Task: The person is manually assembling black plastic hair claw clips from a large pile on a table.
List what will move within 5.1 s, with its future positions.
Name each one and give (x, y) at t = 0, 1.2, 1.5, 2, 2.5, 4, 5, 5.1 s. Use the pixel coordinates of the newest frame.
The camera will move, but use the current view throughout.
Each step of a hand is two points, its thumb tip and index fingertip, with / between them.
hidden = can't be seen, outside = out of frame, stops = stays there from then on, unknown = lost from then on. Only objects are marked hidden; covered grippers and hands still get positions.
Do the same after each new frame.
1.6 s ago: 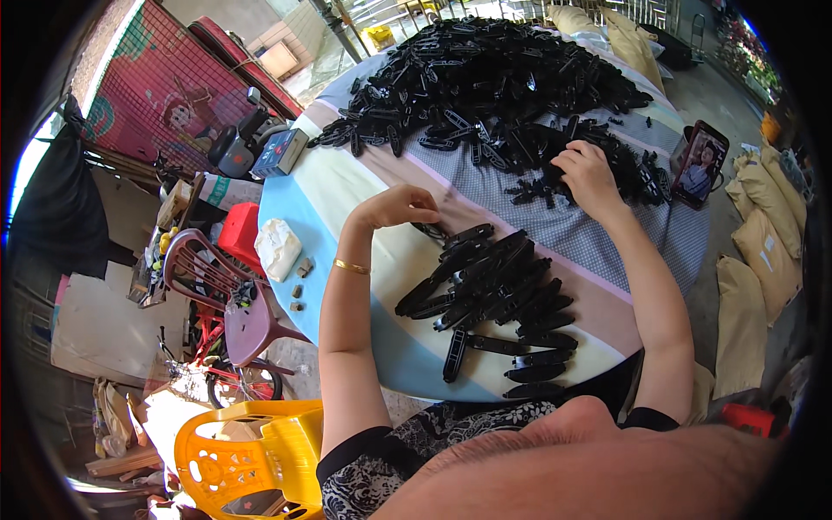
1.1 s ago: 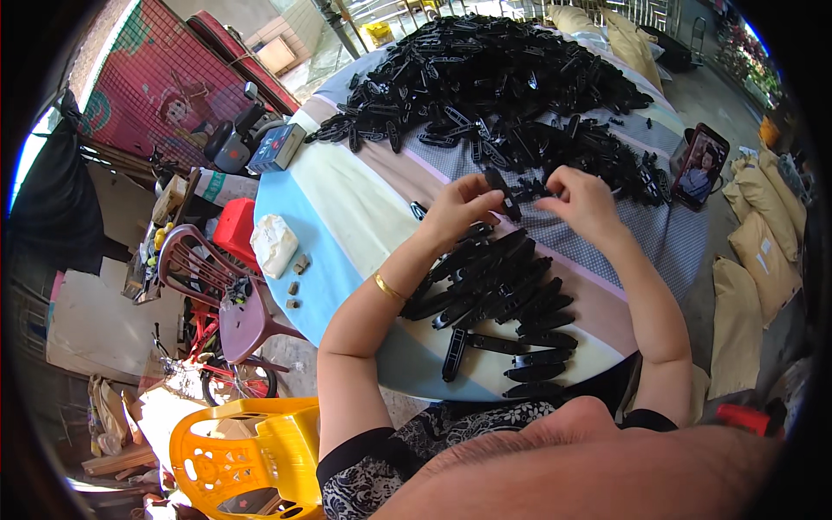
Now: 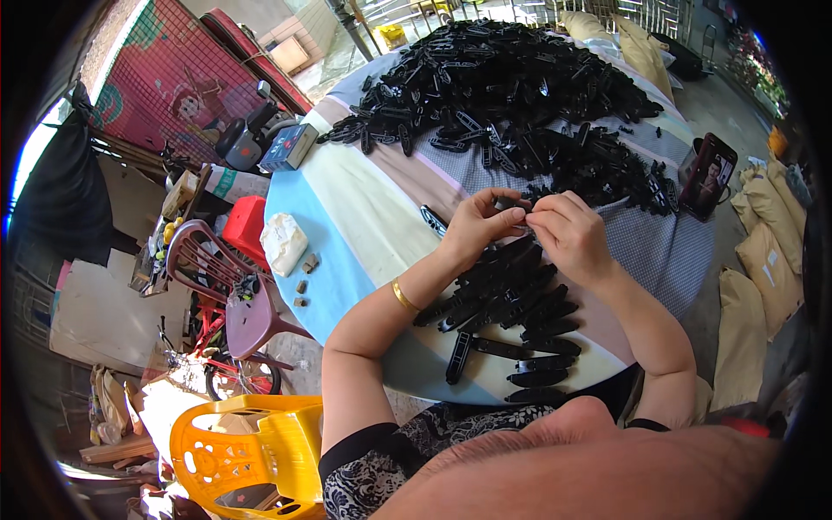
black plastic hair clip: hidden (482, 144) (488, 167) (521, 206) (515, 219) hidden hidden hidden
black plastic hair clip: hidden hidden hidden hidden hidden (518, 155) (522, 206) (520, 206)
left hand: (517, 214)/(517, 197) (493, 161)/(470, 143) (490, 172)/(487, 158) (519, 216)/(520, 202) (510, 202)/(523, 210) (501, 173)/(516, 161) (516, 213)/(519, 197) (516, 214)/(519, 197)
right hand: (535, 220)/(536, 215) (554, 209)/(552, 201) (553, 192)/(552, 180) (544, 214)/(545, 207) (544, 220)/(539, 213) (536, 217)/(535, 207) (536, 209)/(543, 204) (536, 209)/(542, 205)

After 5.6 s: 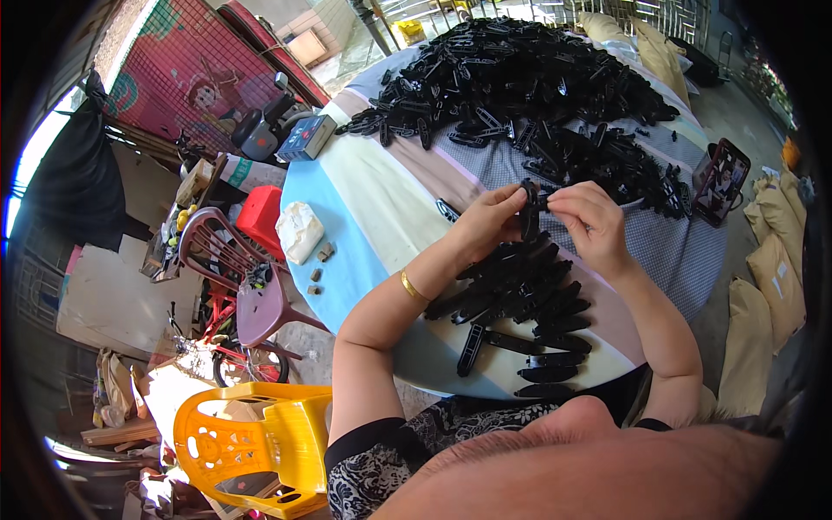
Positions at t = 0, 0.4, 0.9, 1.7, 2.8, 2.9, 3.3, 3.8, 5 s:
black plastic hair clip: (529, 211) (524, 229) (541, 224) hidden hidden hidden hidden hidden hidden
black plastic hair clip: hidden hidden hidden (535, 166) (536, 208) (536, 208) (523, 234) hidden hidden
black plastic hair clip: hidden hidden hidden hidden hidden hidden hidden (543, 149) (544, 194)
left hand: (522, 190)/(537, 192) (532, 206)/(532, 221) (528, 239)/(538, 213) (528, 178)/(529, 159) (529, 214)/(529, 195) (530, 215)/(530, 196) (525, 253)/(534, 231) (536, 162)/(538, 140) (541, 204)/(538, 179)
right hand: (559, 210)/(555, 205) (556, 236)/(544, 225) (540, 237)/(541, 206) (553, 214)/(552, 205) (547, 216)/(549, 205) (547, 214)/(551, 203) (567, 195)/(559, 187) (563, 203)/(564, 193) (563, 201)/(564, 196)

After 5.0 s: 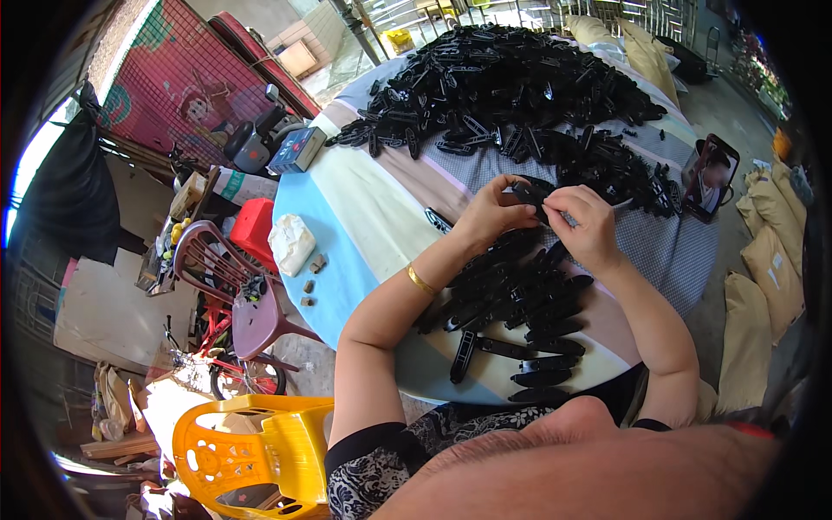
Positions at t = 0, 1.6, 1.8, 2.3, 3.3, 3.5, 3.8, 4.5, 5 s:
black plastic hair clip: hidden (537, 180) (509, 172) (516, 198) (524, 222) (520, 232) (520, 233) (526, 254) hidden
left hand: (530, 209)/(527, 184) (527, 188)/(528, 174) (511, 178)/(500, 156) (509, 198)/(505, 181) (522, 199)/(533, 210) (526, 209)/(530, 227) (525, 218)/(534, 227) (518, 266)/(537, 237) (524, 162)/(515, 144)
right hand: (552, 205)/(553, 200) (544, 220)/(546, 212) (543, 218)/(546, 211) (560, 186)/(561, 180) (542, 216)/(548, 210) (539, 225)/(545, 219) (539, 230)/(545, 223) (568, 183)/(554, 182) (549, 204)/(550, 190)

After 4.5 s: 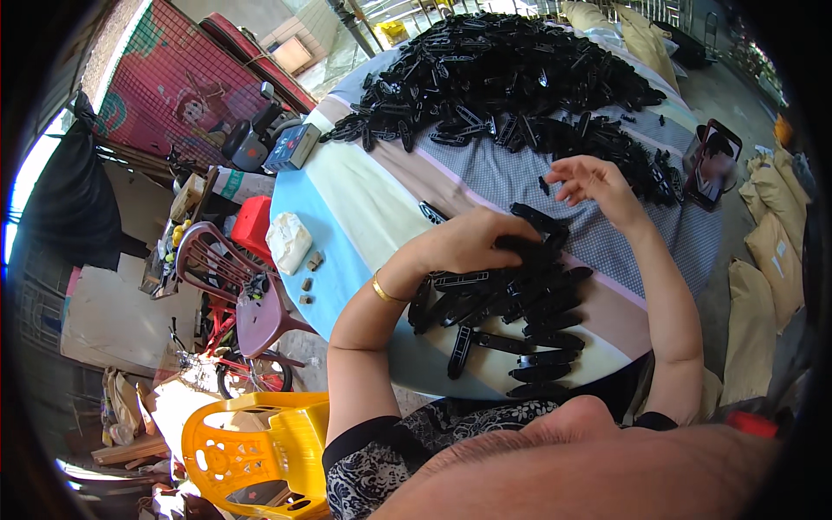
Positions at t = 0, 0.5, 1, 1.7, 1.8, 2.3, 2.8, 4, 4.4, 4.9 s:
black plastic hair clip: hidden (521, 135) (523, 184) (530, 198) (530, 200) hidden hidden hidden hidden hidden
black plastic hair clip: hidden hidden hidden hidden hidden (543, 157) (540, 169) (520, 197) (532, 205) hidden
left hand: (515, 259)/(533, 228) (521, 151)/(511, 133) (516, 189)/(518, 174) (524, 206)/(524, 187) (525, 209)/(525, 189) (545, 167)/(524, 156) (533, 183)/(532, 158) (524, 210)/(527, 188) (527, 215)/(534, 189) (545, 164)/(544, 147)
right hand: (565, 172)/(550, 172) (547, 193)/(548, 179) (553, 180)/(550, 168) (535, 213)/(534, 198) (535, 217)/(533, 201) (562, 174)/(562, 162) (562, 174)/(562, 159) (548, 214)/(543, 204) (544, 219)/(542, 193) (554, 216)/(552, 203)

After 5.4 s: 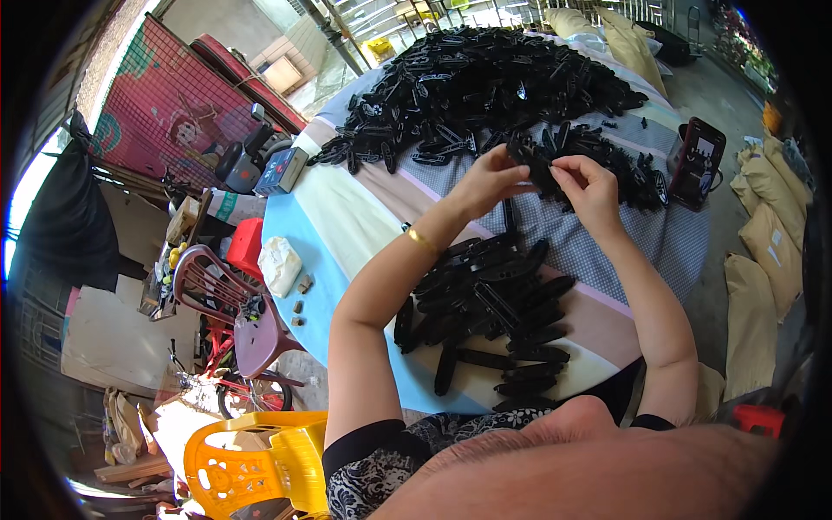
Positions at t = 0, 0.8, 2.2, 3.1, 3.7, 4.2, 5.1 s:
black plastic hair clip: (530, 164) (506, 205) hidden hidden hidden hidden hidden
left hand: (526, 170)/(530, 154) (502, 204)/(508, 188) (527, 202)/(516, 194) (503, 212)/(509, 193) (505, 213)/(507, 193) (503, 211)/(501, 193) (529, 186)/(514, 187)
right hand: (550, 175)/(552, 169) (530, 206)/(528, 201) (565, 177)/(565, 164) (534, 197)/(532, 187) (530, 207)/(531, 200) (527, 219)/(522, 215) (581, 178)/(581, 168)

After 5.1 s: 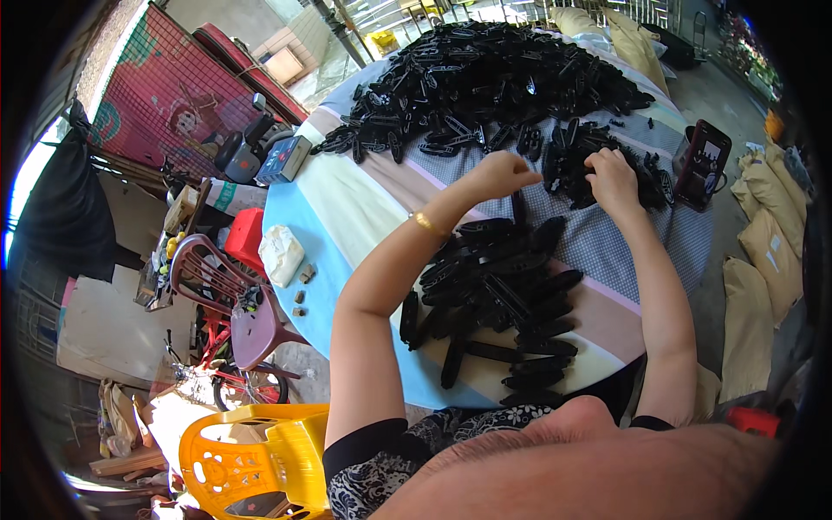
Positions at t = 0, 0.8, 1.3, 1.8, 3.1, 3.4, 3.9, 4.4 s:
black plastic hair clip: hidden (543, 155) (526, 170) (517, 192) (520, 196) (529, 191) (450, 214) hidden
small heap of assembled black clips: (493, 278) (493, 278) (493, 278) (493, 278) (493, 278) (493, 278) (493, 278) (487, 298)
left hand: (538, 180)/(522, 182) (556, 174)/(540, 165) (532, 186)/(520, 153) (522, 207)/(509, 186) (518, 205)/(515, 179) (524, 201)/(520, 169) (461, 227)/(454, 211) (471, 241)/(462, 219)
right hand: (588, 175)/(588, 166) (579, 166)/(581, 161) (562, 171)/(561, 161) (539, 203)/(539, 201) (524, 215)/(527, 188) (530, 212)/(525, 194) (530, 196)/(522, 193) (508, 236)/(504, 226)

